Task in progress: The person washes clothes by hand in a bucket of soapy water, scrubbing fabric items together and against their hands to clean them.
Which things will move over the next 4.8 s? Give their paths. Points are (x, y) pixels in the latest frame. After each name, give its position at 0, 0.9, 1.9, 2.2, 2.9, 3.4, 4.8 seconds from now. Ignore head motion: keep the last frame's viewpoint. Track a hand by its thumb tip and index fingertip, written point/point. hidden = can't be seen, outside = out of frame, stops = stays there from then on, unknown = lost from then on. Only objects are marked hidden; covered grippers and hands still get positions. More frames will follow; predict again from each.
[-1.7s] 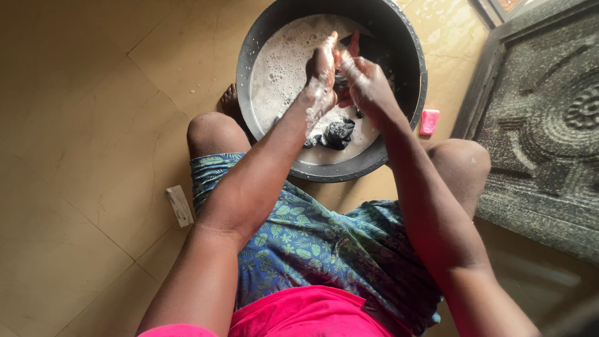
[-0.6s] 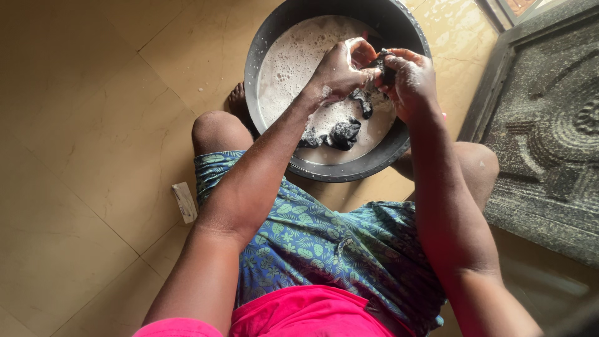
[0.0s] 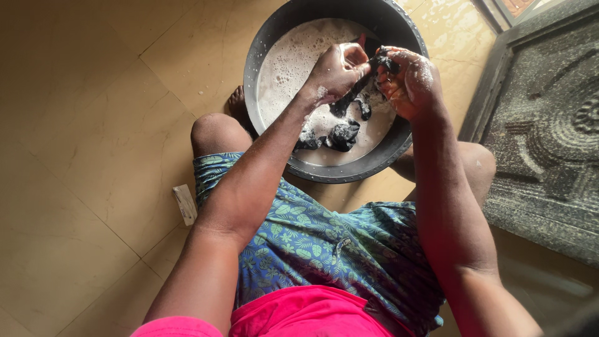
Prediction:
black sock: (367, 73) (339, 87) (332, 95) (345, 88) (345, 90) (346, 83) hidden
left hand: (369, 68)/(366, 65) (348, 45)/(341, 46) (342, 39)/(336, 42) (353, 56)/(353, 63) (343, 69)/(348, 76) (344, 61)/(353, 70) (343, 55)/(353, 64)
right hand: (395, 54)/(385, 51) (351, 69)/(356, 69) (341, 93)/(346, 97) (345, 89)/(346, 95) (356, 81)/(359, 77) (350, 83)/(350, 94) (339, 93)/(337, 103)

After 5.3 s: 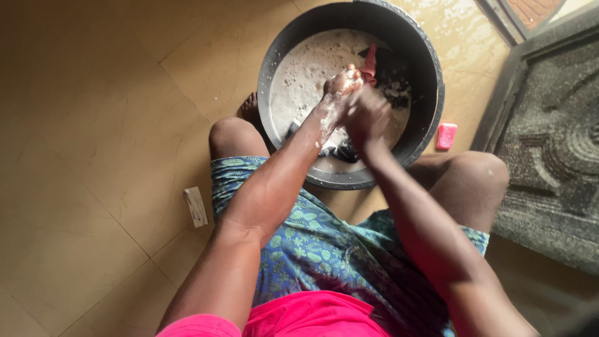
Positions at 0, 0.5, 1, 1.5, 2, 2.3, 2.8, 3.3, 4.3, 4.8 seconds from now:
black sock: hidden hidden (364, 89) (365, 90) (356, 73) (362, 89) (353, 80) (351, 94) (352, 98) (352, 100)
left hand: (353, 64)/(363, 73) (355, 57)/(366, 72) (354, 58)/(367, 70) (363, 55)/(375, 63) (353, 61)/(362, 68) (357, 64)/(365, 71) (358, 55)/(365, 63) (352, 53)/(357, 68) (352, 54)/(362, 67) (352, 54)/(362, 69)
right hand: (356, 91)/(354, 93) (358, 83)/(359, 94) (384, 59)/(375, 81) (355, 89)/(359, 84) (356, 86)/(356, 94) (384, 67)/(372, 81) (338, 96)/(341, 113) (358, 67)/(349, 94) (355, 77)/(356, 86) (354, 77)/(352, 83)

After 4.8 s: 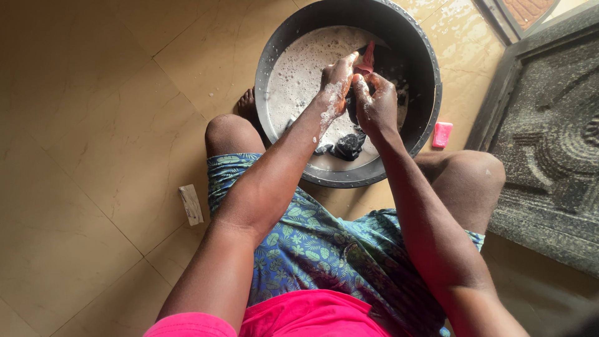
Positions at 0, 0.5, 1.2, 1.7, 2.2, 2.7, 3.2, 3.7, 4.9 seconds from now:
left hand: (354, 53)/(364, 68) (354, 54)/(359, 68) (356, 56)/(362, 67) (355, 57)/(363, 67) (353, 57)/(362, 67) (353, 58)/(362, 68) (352, 56)/(363, 68) (346, 43)/(353, 66) (347, 41)/(348, 55)
right hand: (355, 77)/(353, 82) (353, 77)/(352, 85) (353, 78)/(353, 87) (353, 79)/(352, 87) (352, 79)/(352, 89) (352, 79)/(353, 90) (354, 78)/(353, 83) (337, 100)/(335, 104) (336, 90)/(339, 101)

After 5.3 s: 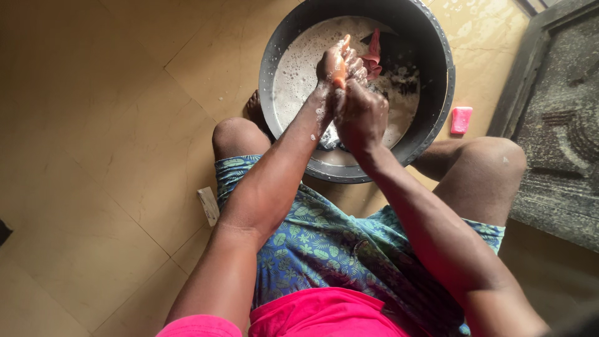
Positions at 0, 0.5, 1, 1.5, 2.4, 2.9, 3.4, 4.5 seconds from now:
left hand: (352, 12)/(357, 35) (345, 33)/(355, 29) (351, 38)/(367, 50) (345, 45)/(352, 56) (342, 43)/(344, 62) (347, 42)/(346, 58) (350, 38)/(352, 61) (352, 45)/(359, 37)
right hand: (342, 81)/(344, 101) (341, 79)/(351, 100) (370, 59)/(366, 83) (367, 58)/(361, 77) (370, 52)/(360, 66) (350, 70)/(354, 78) (355, 72)/(348, 89) (356, 67)/(354, 85)

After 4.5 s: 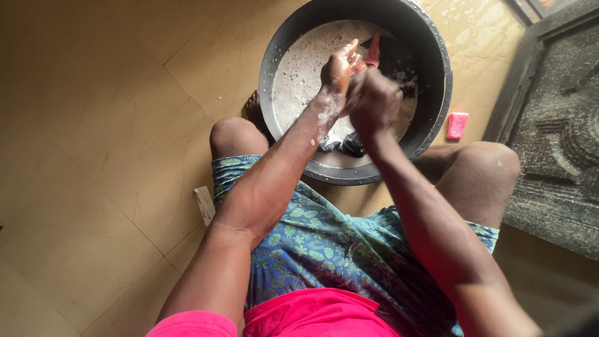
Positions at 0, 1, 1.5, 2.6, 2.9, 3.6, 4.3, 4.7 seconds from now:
black sock: hidden (352, 85) hidden (368, 69) (369, 69) (348, 73) (356, 71) (356, 69)
left hand: (353, 46)/(360, 39) (348, 41)/(359, 44) (346, 36)/(350, 54) (347, 23)/(345, 47) (316, 16)/(314, 37) (340, 49)/(353, 55) (351, 53)/(370, 57) (330, 40)/(339, 52)
right hand: (357, 69)/(355, 86) (369, 57)/(362, 79) (348, 73)/(347, 87) (390, 48)/(388, 58) (402, 66)/(397, 59) (352, 88)/(359, 84) (382, 49)/(374, 56) (371, 74)/(372, 63)

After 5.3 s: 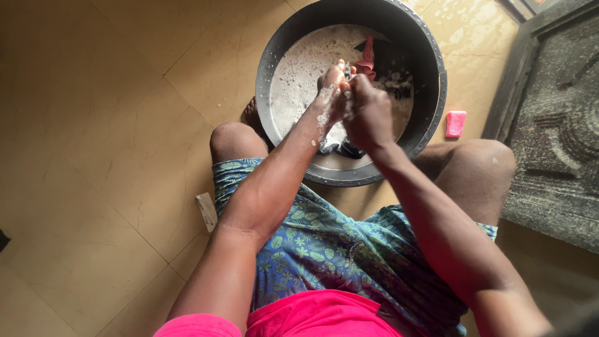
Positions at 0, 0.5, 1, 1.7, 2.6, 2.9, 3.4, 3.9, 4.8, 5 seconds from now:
black sock: (347, 73) (353, 81) (359, 88) (347, 72) (333, 56) (347, 73) (344, 74) (349, 60) (347, 86) (346, 91)
left hand: (351, 58)/(362, 68) (345, 58)/(355, 67) (353, 58)/(363, 70) (341, 50)/(351, 63) (351, 54)/(361, 63) (341, 52)/(350, 62) (341, 44)/(351, 53) (347, 56)/(358, 63) (344, 60)/(349, 61) (343, 66)/(346, 67)
right hand: (345, 86)/(348, 98) (347, 63)/(354, 79) (390, 39)/(378, 51) (339, 84)/(339, 92) (348, 75)/(348, 84) (356, 61)/(350, 86) (345, 98)/(343, 95) (338, 96)/(341, 104) (346, 82)/(348, 89) (371, 79)/(360, 88)

